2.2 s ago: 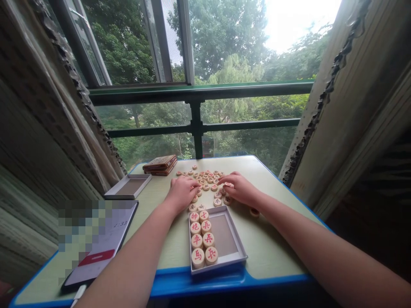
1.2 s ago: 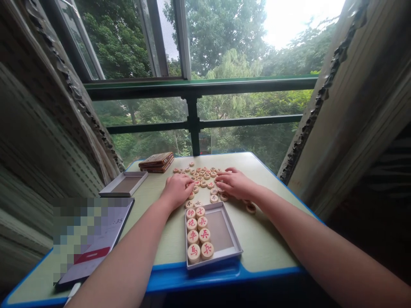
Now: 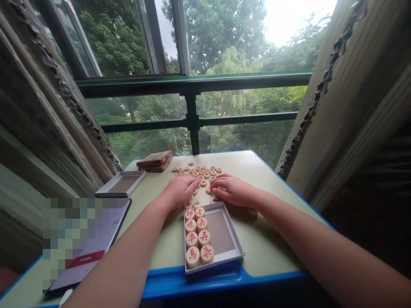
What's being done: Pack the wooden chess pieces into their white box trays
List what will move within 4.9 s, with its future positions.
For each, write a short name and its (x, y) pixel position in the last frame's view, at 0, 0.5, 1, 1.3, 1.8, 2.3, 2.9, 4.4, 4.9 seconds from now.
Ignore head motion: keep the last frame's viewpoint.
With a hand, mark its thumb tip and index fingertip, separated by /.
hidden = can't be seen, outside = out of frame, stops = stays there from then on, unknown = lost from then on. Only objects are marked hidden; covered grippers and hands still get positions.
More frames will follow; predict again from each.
round wooden piece with black character: hidden hidden hidden hidden hidden hidden (221, 197) (224, 213) (222, 213)
left hand: (200, 181)/(202, 186) (203, 184)/(205, 187) (205, 186)/(208, 188) (204, 185)/(205, 188) (203, 183)/(205, 187) (205, 186)/(206, 189) stops
right hand: (212, 189)/(209, 191) (216, 185)/(212, 183) (214, 187)/(211, 184) (216, 187)/(213, 185) (221, 186)/(213, 188) (214, 186)/(210, 184) (221, 199)/(215, 195) (225, 219)/(223, 218) (226, 217)/(221, 215)

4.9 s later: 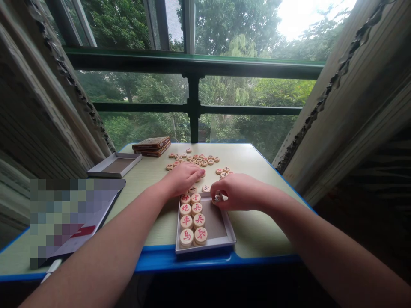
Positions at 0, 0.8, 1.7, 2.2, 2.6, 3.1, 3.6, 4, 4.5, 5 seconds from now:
white box tray with chess pieces: (205, 221) (205, 220) (192, 217) stops
round wooden piece with black character: (217, 198) (216, 199) (216, 199) (210, 197) stops
left hand: (204, 170)/(205, 177) (204, 172)/(206, 176) (202, 166)/(204, 171) (202, 169)/(204, 177) (205, 170)/(204, 181) (201, 165)/(203, 173) (202, 167)/(202, 171) (203, 166)/(204, 172) (199, 159)/(203, 166) (197, 159)/(198, 168)
right hand: (220, 203)/(215, 201) (224, 208)/(238, 214) (215, 198)/(225, 209) (210, 200)/(206, 201) (211, 199)/(208, 201) (211, 198)/(207, 198) (208, 193)/(205, 191) (213, 175)/(212, 177) (205, 176)/(205, 175) (211, 177)/(211, 175)

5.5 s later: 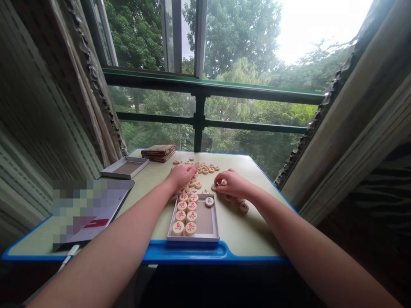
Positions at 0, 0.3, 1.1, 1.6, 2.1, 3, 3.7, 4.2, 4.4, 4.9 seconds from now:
round wooden piece with black character: (215, 187) (214, 188) (209, 213) stops
left hand: (198, 165)/(197, 175) (198, 167)/(197, 174) (199, 165)/(196, 175) (199, 164)/(196, 175) (201, 167)/(197, 174) (200, 174)/(197, 180) (192, 172)/(194, 170) (182, 173)/(192, 172) stops
right hand: (218, 188)/(214, 185) (216, 189)/(213, 185) (212, 217)/(206, 213) (211, 214)/(205, 212) (211, 213)/(208, 212) (223, 183)/(226, 182) (238, 179)/(235, 178) (231, 186)/(229, 185) (230, 182)/(227, 183) (226, 199)/(227, 195)

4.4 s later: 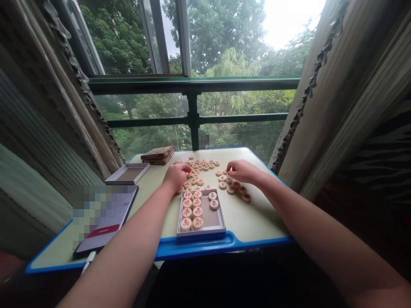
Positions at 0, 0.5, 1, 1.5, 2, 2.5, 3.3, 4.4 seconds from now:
round wooden piece with black character: (231, 190) (230, 189) (213, 194) stops
left hand: (182, 173)/(192, 172) (185, 171)/(193, 172) (190, 172)/(198, 174) (191, 173)/(199, 176) (190, 173)/(198, 176) (188, 170)/(190, 166) (194, 167)/(194, 171) (206, 174)/(205, 178)
right hand: (230, 176)/(228, 176) (228, 192)/(229, 188) (210, 197)/(216, 192) (214, 197)/(210, 194) (215, 196)/(208, 193) (230, 167)/(226, 163) (222, 176)/(224, 176) (222, 177)/(224, 178)

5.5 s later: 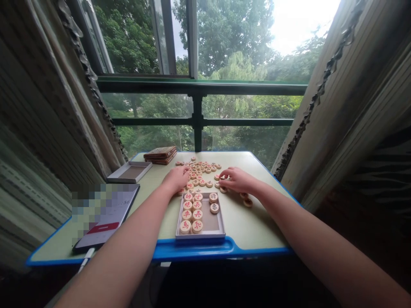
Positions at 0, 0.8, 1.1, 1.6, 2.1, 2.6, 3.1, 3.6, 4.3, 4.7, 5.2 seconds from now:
left hand: (191, 171)/(192, 170) (184, 164)/(187, 165) (186, 170)/(191, 166) (188, 166)/(190, 165) (188, 170)/(191, 167) (189, 167)/(191, 168) (183, 170)/(184, 169) (185, 167)/(184, 167) (182, 166)/(180, 165) (187, 163)/(187, 164) (192, 163)/(190, 162)
right hand: (221, 182)/(221, 179) (202, 168)/(199, 168) (199, 171)/(195, 171) (197, 169)/(191, 169) (198, 167)/(192, 165) (200, 169)/(196, 167) (198, 170)/(195, 168) (190, 178)/(187, 176) (191, 171)/(189, 170) (193, 169)/(191, 167) (192, 166)/(191, 165)

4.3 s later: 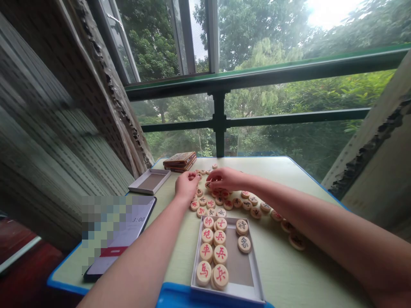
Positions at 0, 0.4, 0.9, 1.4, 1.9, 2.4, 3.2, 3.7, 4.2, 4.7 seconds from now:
round wooden piece with black character: hidden hidden (211, 175) (216, 171) (249, 226) (255, 247) (242, 244) (244, 245) stops
round wooden piece with black character: hidden hidden hidden (208, 175) (206, 176) (213, 176) (214, 179) (213, 177) (237, 193) (237, 207)
left hand: (199, 176)/(197, 175) (205, 173)/(204, 174) (210, 174)/(209, 172) (211, 173)/(208, 173) (209, 170)/(207, 170) (216, 171)/(213, 170) (223, 176)/(219, 176) (219, 175)/(216, 175) (236, 194)/(237, 187) (238, 210)/(241, 202)
right hand: (210, 185)/(207, 183) (212, 182)/(210, 179) (211, 177)/(210, 175) (214, 175)/(215, 174) (250, 221)/(240, 219) (256, 261)/(246, 243) (246, 254)/(239, 242) (248, 251)/(241, 240) (248, 213)/(244, 194) (244, 214)/(238, 203)

